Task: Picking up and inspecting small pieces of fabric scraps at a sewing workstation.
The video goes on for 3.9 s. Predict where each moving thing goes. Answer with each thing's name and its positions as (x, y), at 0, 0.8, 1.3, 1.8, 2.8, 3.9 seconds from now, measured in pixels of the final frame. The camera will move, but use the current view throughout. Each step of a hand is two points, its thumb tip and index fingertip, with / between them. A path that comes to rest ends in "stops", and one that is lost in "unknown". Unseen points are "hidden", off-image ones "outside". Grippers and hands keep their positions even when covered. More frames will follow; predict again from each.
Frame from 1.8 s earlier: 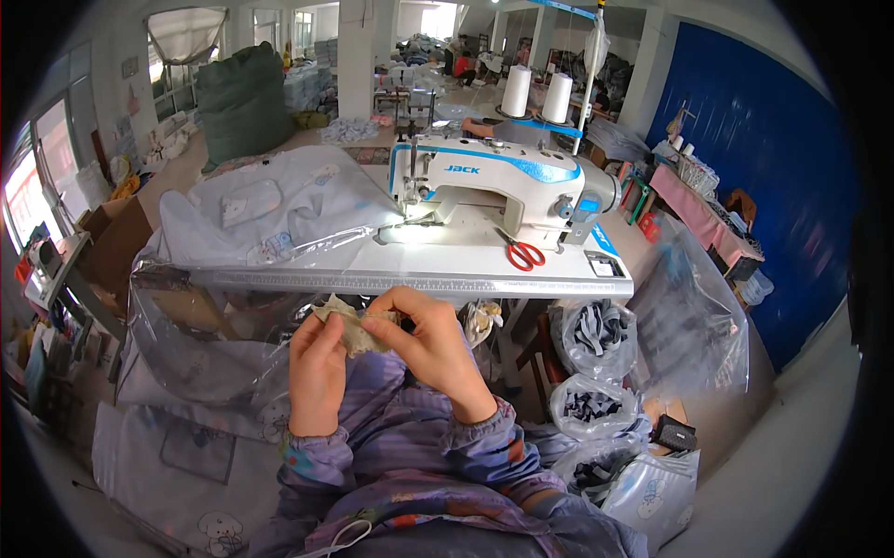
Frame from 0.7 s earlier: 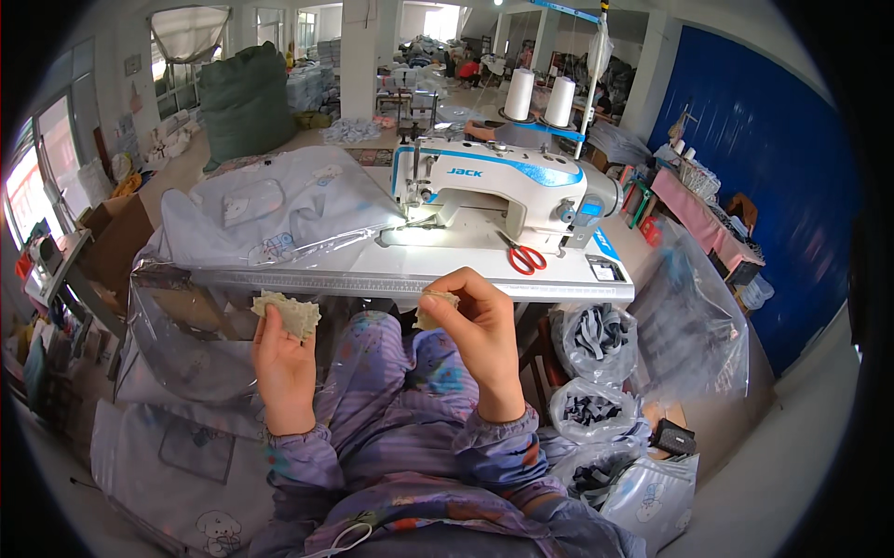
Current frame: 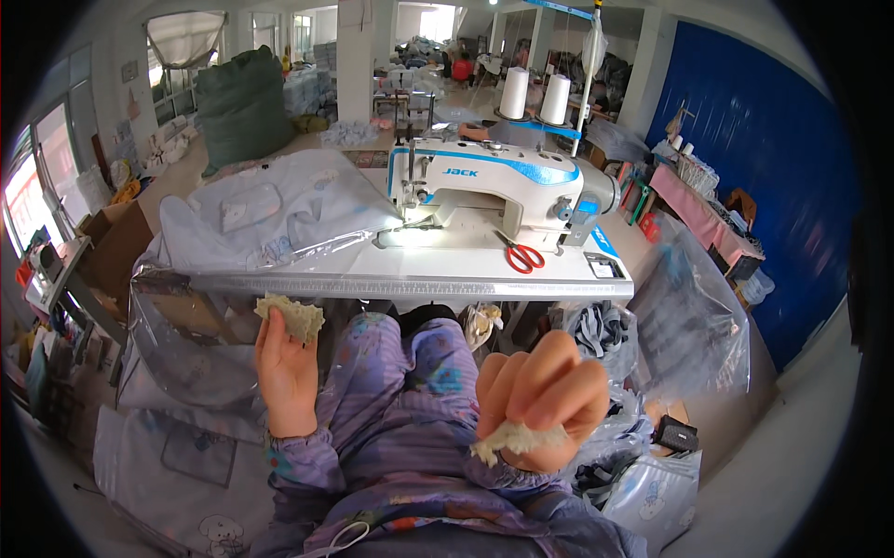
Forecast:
small pale green torn scrap: (515, 441) (516, 505) (514, 541) hidden hidden (485, 551)
left hand: (267, 314)/(273, 305) (273, 317)/(278, 301) (273, 318)/(280, 301) (273, 316)/(280, 302) (274, 320)/(282, 303) (293, 322)/(302, 302)
right hand: (508, 438)/(531, 413) (544, 505)/(544, 494) (556, 546)/(548, 544) outside outside outside

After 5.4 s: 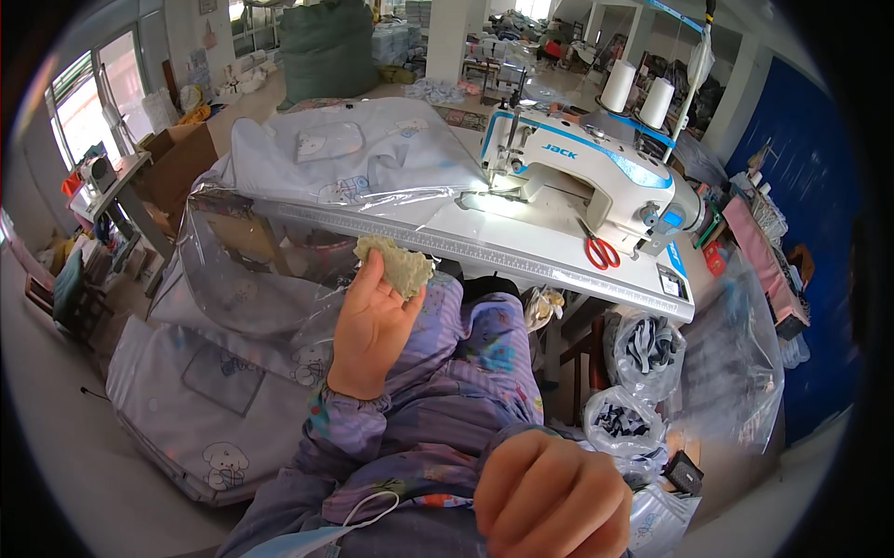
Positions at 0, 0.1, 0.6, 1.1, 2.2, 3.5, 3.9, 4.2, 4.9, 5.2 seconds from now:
pale green ragged scrap: (398, 265) (400, 264) (398, 266) (403, 265) (412, 268) (411, 273) (436, 287) (431, 294) (443, 299) (450, 294)
small pale green torn scrap: hidden hidden (577, 400) (584, 490) (545, 550) hidden hidden hidden hidden hidden
left hand: (371, 257)/(383, 242) (371, 257)/(384, 241) (368, 261)/(382, 246) (369, 260)/(383, 248) (383, 264)/(396, 243) (384, 265)/(399, 244) (409, 282)/(424, 271) (404, 290)/(426, 273) (403, 298)/(438, 279) (417, 296)/(443, 274)
right hand: outside outside (571, 404)/(570, 388) (581, 470)/(584, 467) (526, 540)/(548, 531) outside (526, 499)/(543, 487) (507, 326)/(517, 294) (479, 311)/(473, 305) (483, 305)/(480, 301)

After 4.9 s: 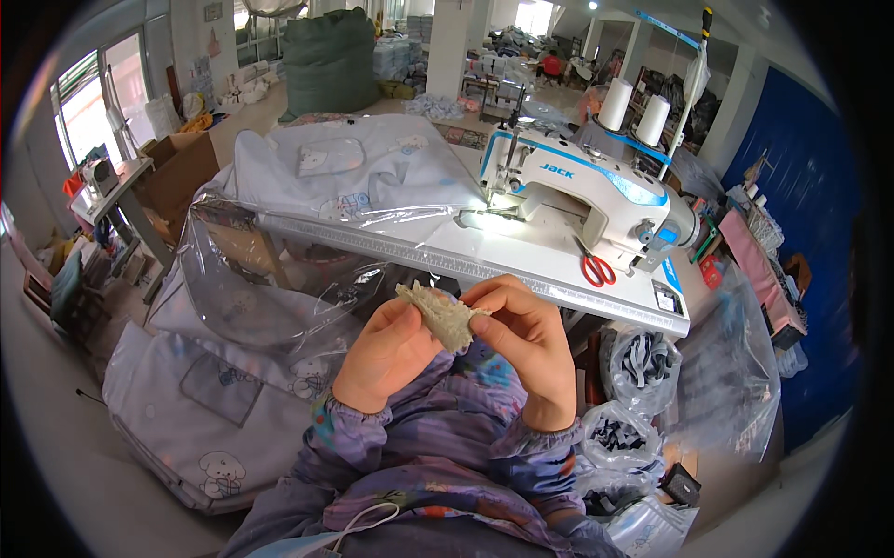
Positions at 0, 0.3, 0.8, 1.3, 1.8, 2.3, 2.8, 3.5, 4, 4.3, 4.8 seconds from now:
pale green ragged scrap: (441, 315) (448, 310) (448, 297) (443, 297) (442, 299) (436, 300) (432, 295) (405, 279) stops
small pale green torn scrap: hidden hidden hidden hidden hidden hidden hidden (476, 334) (521, 513) (502, 547) hidden
left hand: (403, 313)/(437, 296) (416, 311)/(441, 291) (433, 306)/(444, 287) (431, 304)/(435, 290) (443, 309)/(443, 298) (437, 310)/(435, 294) (417, 303)/(422, 282) (377, 279)/(389, 263) (368, 277)/(386, 259) (374, 277)/(391, 259) (372, 277)/(393, 262)
right hand: (475, 326)/(470, 321) (479, 321)/(476, 317) (477, 310)/(477, 300) (484, 294)/(473, 296) (457, 315)/(459, 306) (455, 318)/(459, 310) (455, 322)/(460, 312) (476, 342)/(481, 328) (539, 500)/(549, 490) outside outside

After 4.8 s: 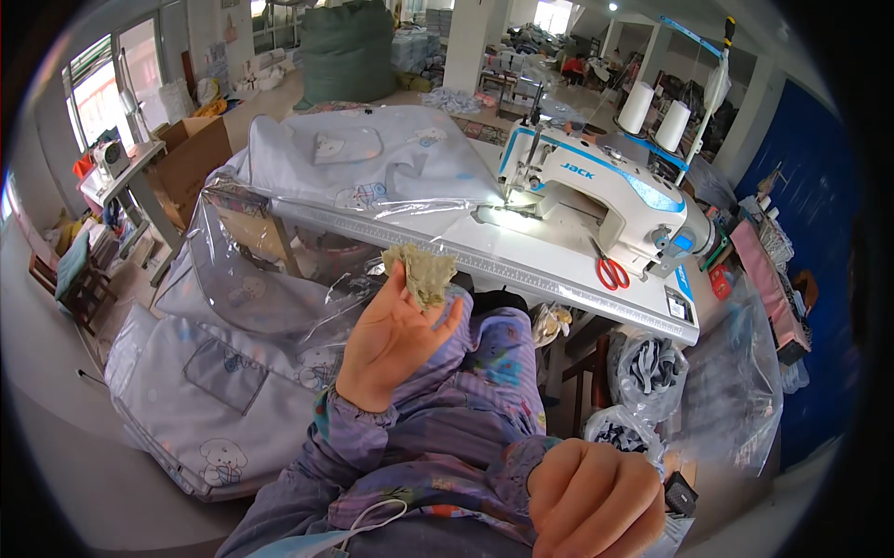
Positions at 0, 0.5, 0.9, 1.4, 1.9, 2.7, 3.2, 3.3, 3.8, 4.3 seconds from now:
pale green ragged scrap: (422, 272) (424, 272) (433, 278) (443, 289) (455, 288) (457, 283) (457, 283) (457, 283) (457, 284) (455, 298)
left hand: (390, 269)/(412, 256) (396, 265)/(411, 255) (396, 269)/(414, 256) (412, 290)/(425, 275) (427, 294)/(442, 272) (447, 306)/(456, 270) (454, 311)/(455, 269) (455, 313)/(456, 270) (454, 310)/(452, 270) (429, 300)/(444, 266)
right hand: outside outside (587, 505)/(594, 492) (477, 305)/(474, 285) (484, 299)/(484, 291) (488, 301)/(495, 294) (499, 283)/(500, 283) (499, 282)/(497, 282) (503, 283)/(504, 285) (486, 320)/(490, 316)

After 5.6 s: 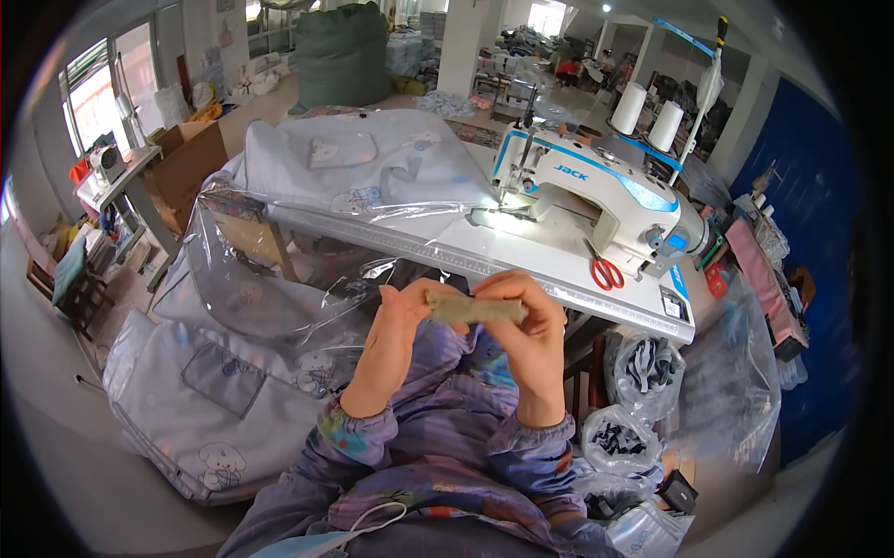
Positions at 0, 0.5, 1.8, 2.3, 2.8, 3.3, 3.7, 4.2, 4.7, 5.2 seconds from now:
pale green ragged scrap: (472, 310) (464, 296) (458, 309) (454, 287) (458, 295) (468, 314) (463, 320) (458, 328) (462, 334) (462, 324)
left hand: (382, 284)/(457, 308) (445, 307)/(456, 287) (429, 297)/(453, 286) (436, 297)/(451, 274) (449, 309)/(451, 287) (468, 328)/(460, 312) (435, 306)/(450, 306) (453, 319)/(453, 311) (454, 317)/(461, 313) (445, 310)/(455, 293)
right hand: (478, 326)/(475, 302) (471, 313)/(471, 299) (485, 343)/(486, 338) (546, 551)/(547, 542) (555, 334)/(581, 312) (490, 317)/(493, 309) (492, 312)/(493, 308) (476, 327)/(480, 313) (474, 323)/(476, 312) (496, 310)/(499, 302)

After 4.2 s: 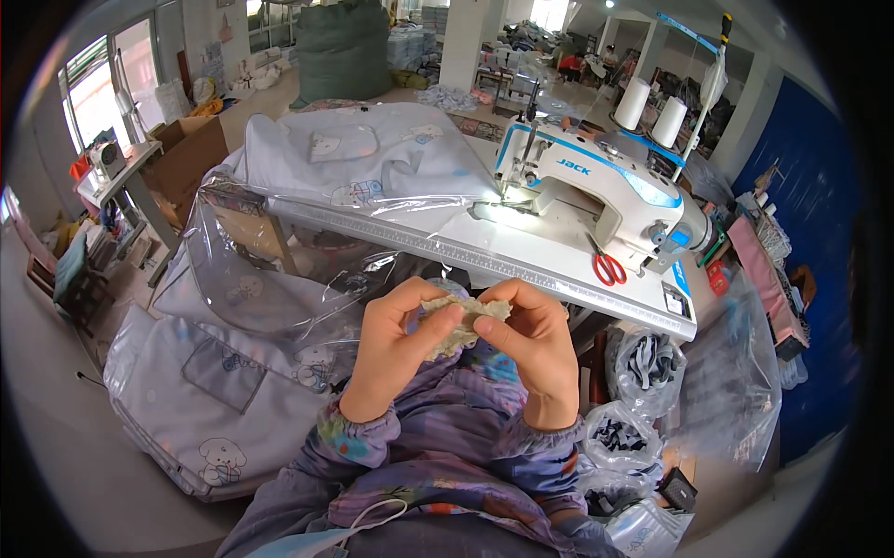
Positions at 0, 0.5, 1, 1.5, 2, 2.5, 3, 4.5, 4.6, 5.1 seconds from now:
pale green ragged scrap: (460, 322) (463, 328) (463, 318) (458, 312) (454, 308) (432, 294) (418, 285) (382, 296) (395, 296) (427, 306)
small pale green torn scrap: hidden hidden hidden hidden hidden (491, 302) (492, 297) hidden hidden (462, 555)
left hand: (454, 313)/(454, 305) (456, 311)/(463, 307) (447, 304)/(456, 287) (444, 310)/(443, 295) (437, 308)/(437, 291) (419, 292)/(420, 272) (409, 281)/(415, 263) (387, 292)/(388, 290) (399, 293)/(402, 297) (434, 300)/(430, 304)
right hand: (478, 321)/(482, 307) (476, 317)/(477, 306) (498, 304)/(501, 296) (496, 314)/(502, 297) (509, 310)/(512, 299) (507, 305)/(509, 293) (508, 297)/(509, 290) outside outside outside/(495, 557)

